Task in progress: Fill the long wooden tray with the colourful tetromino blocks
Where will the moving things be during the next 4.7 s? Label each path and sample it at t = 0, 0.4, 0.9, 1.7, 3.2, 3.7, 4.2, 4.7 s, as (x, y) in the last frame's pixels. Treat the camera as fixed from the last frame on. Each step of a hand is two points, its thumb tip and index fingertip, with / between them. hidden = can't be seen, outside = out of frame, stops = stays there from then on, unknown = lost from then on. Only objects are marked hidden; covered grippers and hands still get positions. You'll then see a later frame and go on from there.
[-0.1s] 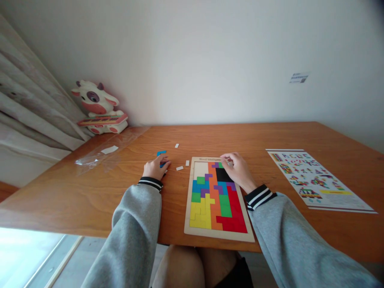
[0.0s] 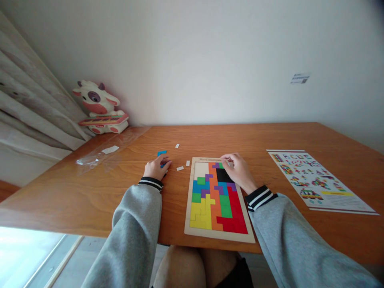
blue L-shaped block: (163, 164) (165, 164) (167, 164) (196, 168) (196, 174) stops
left hand: (170, 162)/(169, 158) (179, 167)/(177, 165) (171, 163)/(170, 161) (195, 168)/(196, 165) (184, 167)/(183, 164) (184, 168)/(185, 166) (188, 169)/(188, 169) (184, 166)/(187, 167)

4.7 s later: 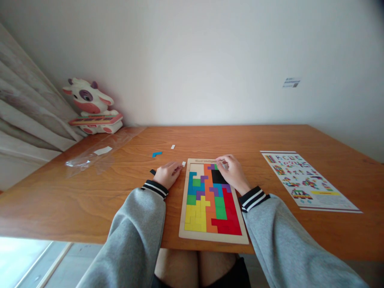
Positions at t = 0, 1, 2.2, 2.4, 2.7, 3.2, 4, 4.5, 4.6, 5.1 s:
small white block: (184, 164) (184, 164) (184, 164) (184, 164) (184, 164) (184, 163) (198, 171) (189, 165) (190, 166) (197, 171)
left hand: (179, 168)/(182, 168) (198, 173)/(197, 170) (194, 175)/(199, 171) (189, 168)/(192, 165) (184, 165)/(184, 160) (183, 164)/(184, 165) (196, 172)/(196, 172) (191, 167)/(192, 163) (189, 168)/(193, 164) (192, 172)/(195, 170)
right hand: (218, 161)/(216, 162) (201, 172)/(200, 174) (208, 167)/(203, 166) (209, 167)/(204, 166) (208, 167)/(205, 167) (209, 168)/(205, 167) (203, 174)/(200, 172) (208, 165)/(206, 164) (208, 165)/(206, 163) (201, 174)/(198, 174)

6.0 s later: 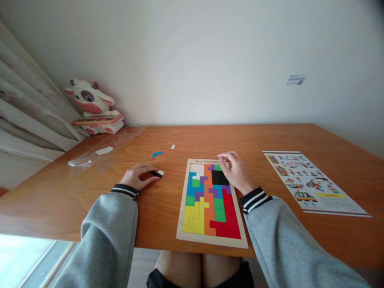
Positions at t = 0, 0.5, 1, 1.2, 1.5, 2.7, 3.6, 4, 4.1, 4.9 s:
blue L-shaped block: (157, 154) (157, 154) (157, 154) (157, 154) (157, 154) (157, 153) (165, 160) (173, 159) (175, 159) (199, 169)
black straight block: (156, 174) (163, 178) (174, 167) (187, 165) (196, 168) (198, 172) stops
left hand: (158, 178)/(157, 170) (166, 179)/(168, 177) (177, 168)/(178, 166) (187, 164)/(188, 162) (199, 166)/(199, 166) (175, 164)/(175, 160) (165, 161)/(167, 159) (176, 161)/(173, 158) (175, 159)/(173, 157) (198, 166)/(199, 165)
right hand: (221, 159)/(218, 158) (220, 159)/(218, 158) (221, 158)/(219, 157) (221, 159)/(218, 157) (222, 158)/(219, 157) (224, 159)/(222, 158) (223, 159)/(220, 158) (221, 158)/(219, 158) (221, 158)/(219, 158) (204, 172)/(199, 166)

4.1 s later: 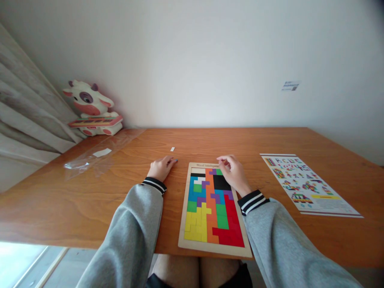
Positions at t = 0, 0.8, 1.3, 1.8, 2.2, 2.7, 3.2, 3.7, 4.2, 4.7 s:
blue L-shaped block: (175, 162) (199, 171) (195, 168) (196, 171) stops
small white block: (162, 173) (162, 173) (162, 173) (162, 173) (162, 173) (162, 172) (163, 171) (163, 170) (180, 168) (201, 166)
left hand: (174, 161)/(172, 159) (198, 168)/(198, 168) (189, 164)/(190, 163) (193, 172)/(195, 173) (194, 175)/(197, 170) (172, 165)/(162, 172) (172, 167)/(164, 176) (169, 166)/(159, 175) (172, 164)/(170, 168) (198, 166)/(200, 169)
right hand: (220, 161)/(218, 161) (203, 174)/(199, 169) (199, 167)/(198, 168) (204, 164)/(202, 165) (216, 159)/(214, 159) (216, 160)/(215, 160) (215, 161)/(214, 160) (215, 162)/(213, 160) (215, 162)/(213, 160) (203, 167)/(201, 166)

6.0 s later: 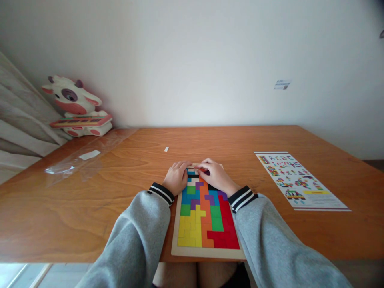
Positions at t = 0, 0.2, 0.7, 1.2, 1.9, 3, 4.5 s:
small white block: (166, 149) (166, 149) (166, 149) (166, 149) hidden (185, 166) (191, 176)
left hand: (185, 170)/(193, 165) (185, 171)/(193, 165) (185, 171)/(193, 167) (180, 164)/(184, 161) (172, 157)/(175, 156) (188, 165)/(188, 166) (189, 175)/(196, 174)
right hand: (199, 171)/(195, 170) (201, 173)/(195, 172) (197, 171)/(197, 172) (206, 163)/(203, 162) (220, 154)/(214, 157) (218, 161)/(216, 164) (221, 168)/(219, 172)

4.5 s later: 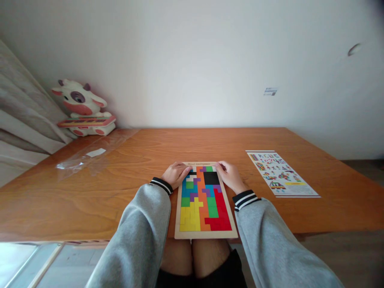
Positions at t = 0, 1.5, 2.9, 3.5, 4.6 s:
long wooden puzzle tray: (203, 196) (199, 181) (199, 168) (198, 158) (167, 143)
small white block: (190, 167) (190, 146) (190, 146) hidden hidden
left hand: (188, 169)/(193, 169) (158, 149)/(161, 148) (186, 161)/(184, 158) (194, 164)/(190, 152) unknown
right hand: (216, 164)/(214, 167) (231, 145)/(226, 147) (218, 154)/(217, 154) (217, 152)/(209, 147) (161, 161)/(160, 140)

